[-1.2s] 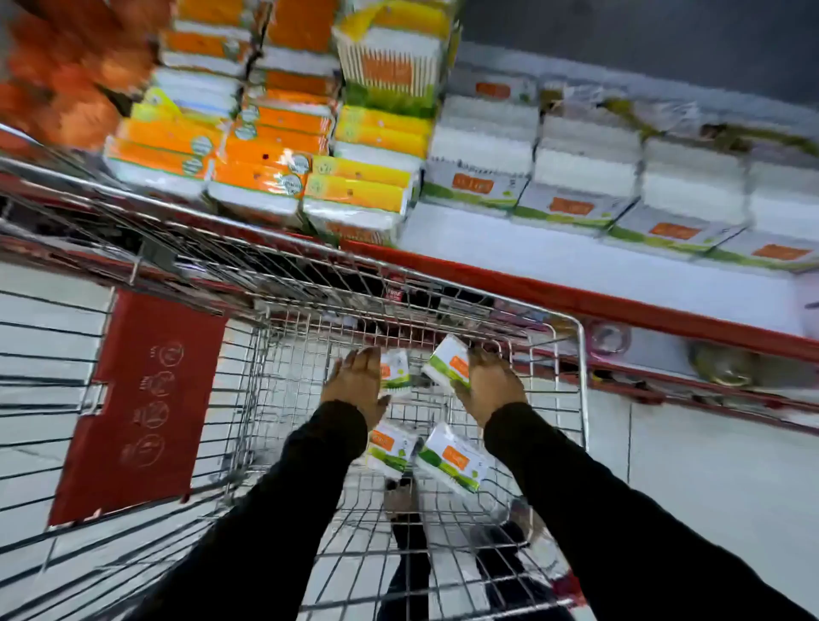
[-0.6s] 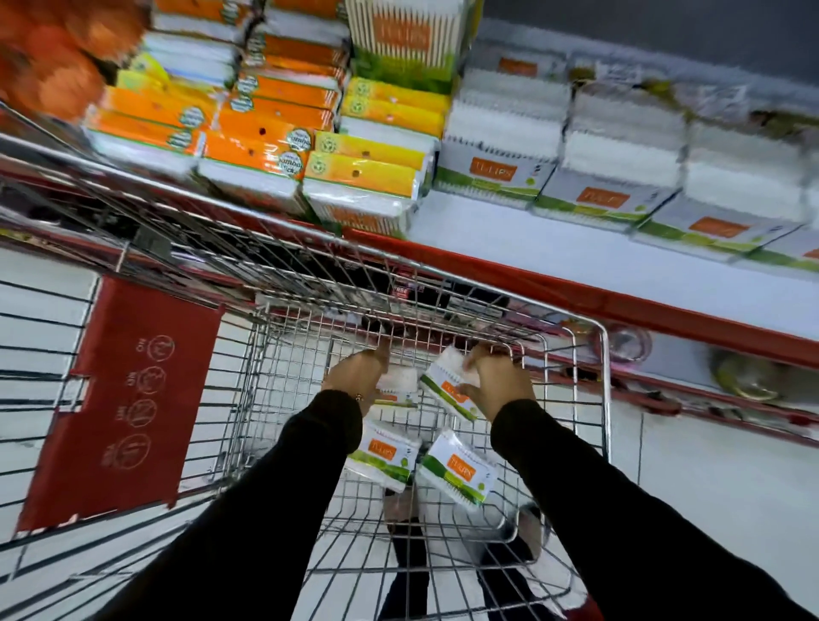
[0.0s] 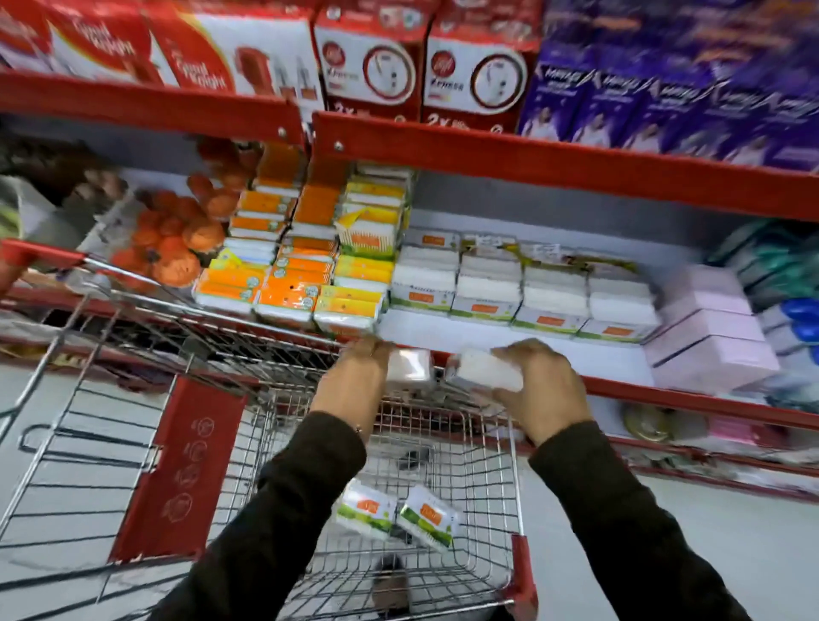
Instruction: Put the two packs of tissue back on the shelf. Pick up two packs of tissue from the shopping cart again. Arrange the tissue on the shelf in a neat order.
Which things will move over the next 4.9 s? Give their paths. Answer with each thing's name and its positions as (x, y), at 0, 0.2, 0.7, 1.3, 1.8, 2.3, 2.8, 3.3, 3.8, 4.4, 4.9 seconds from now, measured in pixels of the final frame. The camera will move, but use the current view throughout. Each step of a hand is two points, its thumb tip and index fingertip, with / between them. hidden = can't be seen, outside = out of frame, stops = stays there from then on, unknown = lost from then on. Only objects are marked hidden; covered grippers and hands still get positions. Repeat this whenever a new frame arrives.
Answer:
white and green tissue pack: (407, 368) (433, 313) (430, 327) (415, 324) stops
white and green tissue pack: (484, 373) (494, 321) (474, 333) (484, 334) stops
white and green tissue pack: (365, 510) (365, 510) (365, 510) (378, 509) (376, 519) (378, 466) (587, 354) (572, 346) (559, 344) (563, 330) (561, 328)
white and green tissue pack: (429, 517) (429, 517) (429, 517) (428, 516) (424, 522) (449, 458) (644, 343) (617, 355) (631, 356) (626, 342) (627, 342)
left hand: (365, 379)/(389, 344) (387, 320)/(412, 288) (395, 321)/(417, 301) (376, 499)/(384, 461) (367, 514)/(370, 488) (375, 473)/(379, 438) (573, 355)/(583, 321) (559, 339)/(568, 317) (559, 359)/(531, 357) (555, 320)/(549, 341) (474, 334)/(470, 351)
right hand: (495, 394)/(493, 353) (509, 340)/(507, 301) (489, 342)/(482, 309) (428, 508)/(440, 483) (433, 520)/(435, 495) (467, 467)/(458, 426) (675, 360)/(659, 319) (646, 362)/(625, 339) (678, 359)/(640, 373) (675, 334)/(629, 348) (617, 332)/(567, 352)

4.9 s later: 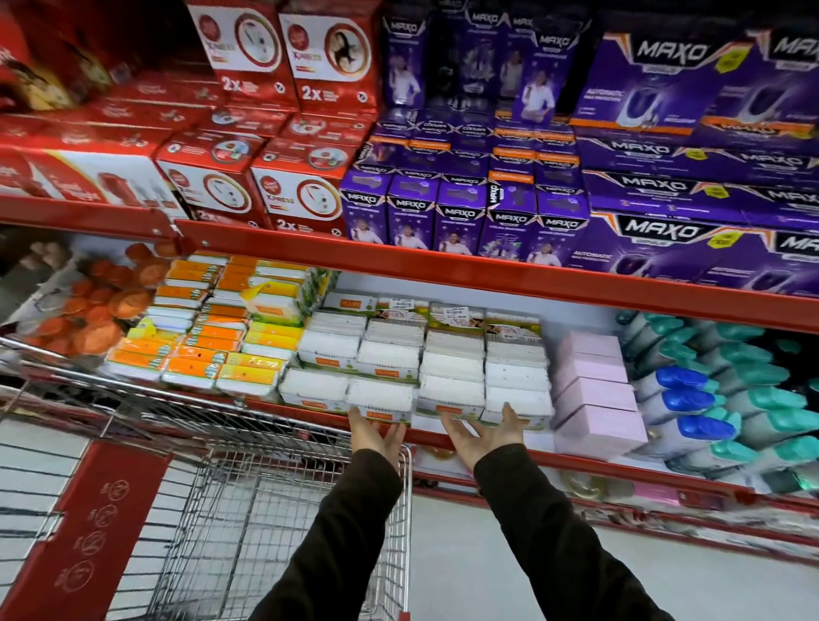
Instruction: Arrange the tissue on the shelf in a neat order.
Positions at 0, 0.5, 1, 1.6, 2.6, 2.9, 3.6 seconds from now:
white and green tissue pack: (315, 389) (315, 389) (315, 387) (324, 372) stops
white and green tissue pack: (380, 399) (385, 383) (375, 379) stops
left hand: (356, 403)/(365, 416) (358, 361)/(368, 377) (292, 379)/(309, 395) (300, 356)/(314, 373) (327, 369)/(311, 371) (354, 355)/(344, 321) (421, 368)/(416, 329)
right hand: (497, 399)/(460, 416) (486, 386)/(457, 405) (432, 381)/(400, 405) (421, 379)/(396, 404) (378, 373)/(372, 386) (385, 364)/(396, 331) (474, 366)/(498, 345)

